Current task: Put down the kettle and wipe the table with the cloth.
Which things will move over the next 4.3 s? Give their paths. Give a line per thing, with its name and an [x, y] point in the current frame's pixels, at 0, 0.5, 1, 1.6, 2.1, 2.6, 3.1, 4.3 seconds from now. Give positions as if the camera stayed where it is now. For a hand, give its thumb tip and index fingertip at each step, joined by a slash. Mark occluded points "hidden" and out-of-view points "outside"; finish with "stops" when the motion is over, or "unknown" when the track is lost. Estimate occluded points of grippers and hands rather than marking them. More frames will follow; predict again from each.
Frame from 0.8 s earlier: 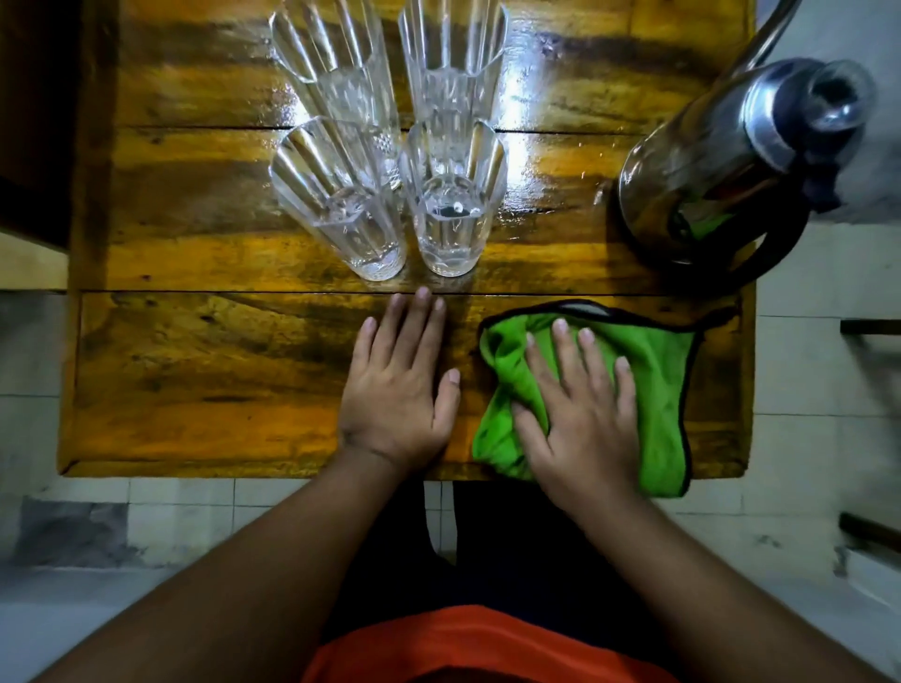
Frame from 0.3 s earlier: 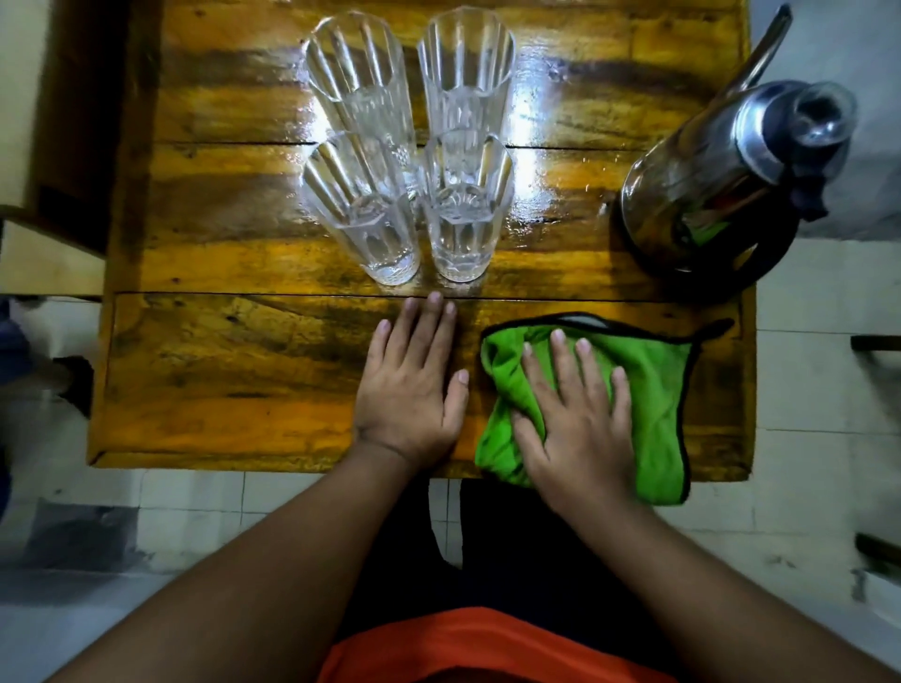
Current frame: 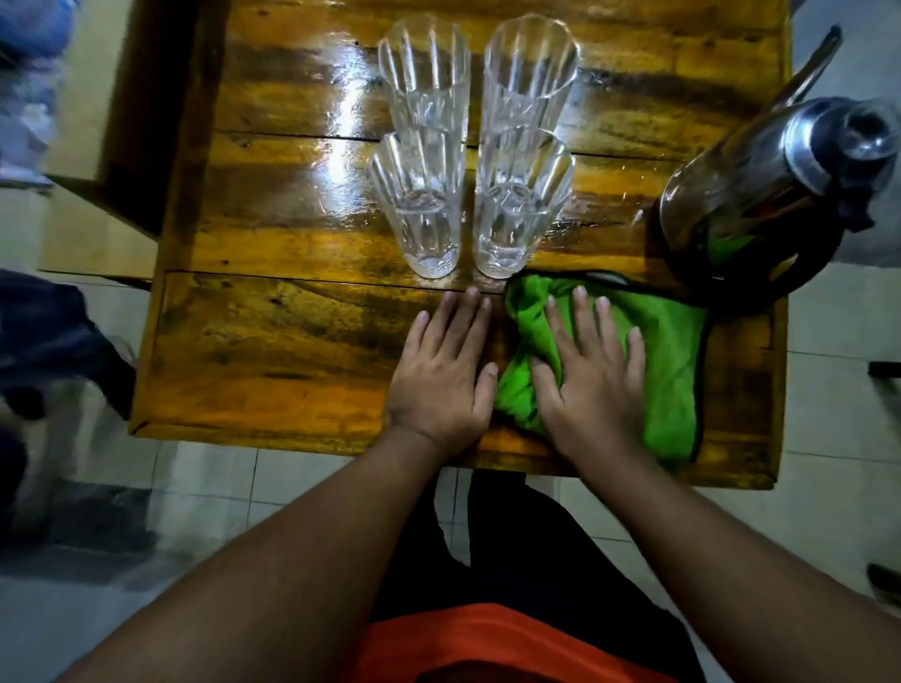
green cloth with black trim: [602, 366] [542, 399] [510, 415] [546, 388] [599, 359] [635, 378] [670, 381] [676, 386]
left hand: [489, 368]/[479, 302] [435, 374]/[419, 308] [397, 360]/[368, 294] [397, 358]/[365, 294] [480, 380]/[463, 312] [523, 382]/[500, 311] [556, 379]/[531, 308] [557, 378]/[534, 303]
right hand: [535, 378]/[553, 315] [475, 414]/[490, 346] [440, 427]/[453, 356] [489, 383]/[504, 319] [541, 355]/[558, 293] [580, 375]/[595, 311] [610, 380]/[625, 316] [591, 391]/[626, 319]

